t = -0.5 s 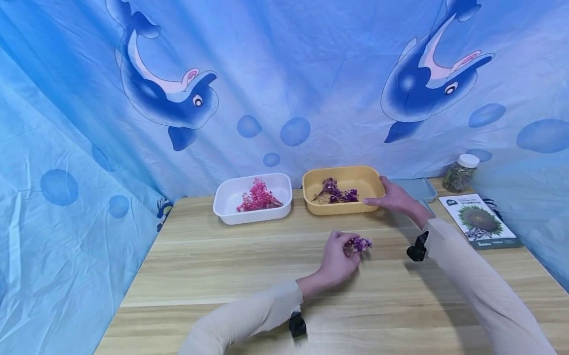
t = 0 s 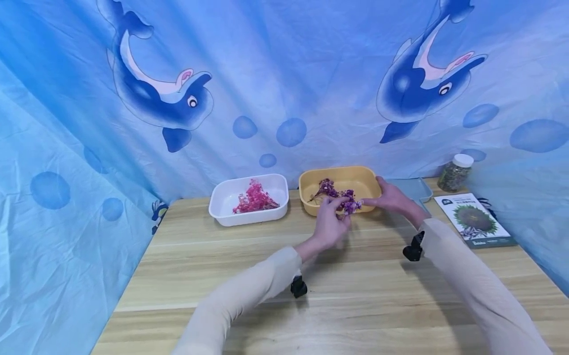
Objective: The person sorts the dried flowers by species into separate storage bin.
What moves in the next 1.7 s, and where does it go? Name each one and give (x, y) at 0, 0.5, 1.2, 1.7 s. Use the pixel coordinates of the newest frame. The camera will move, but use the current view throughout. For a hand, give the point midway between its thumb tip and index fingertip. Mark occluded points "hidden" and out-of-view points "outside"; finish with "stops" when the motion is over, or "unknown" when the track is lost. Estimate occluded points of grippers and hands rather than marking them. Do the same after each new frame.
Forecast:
purple dried flower sprig: (349, 206) (345, 178) (354, 176) (348, 185)
left hand: (344, 209) (341, 178) (347, 171) (343, 171)

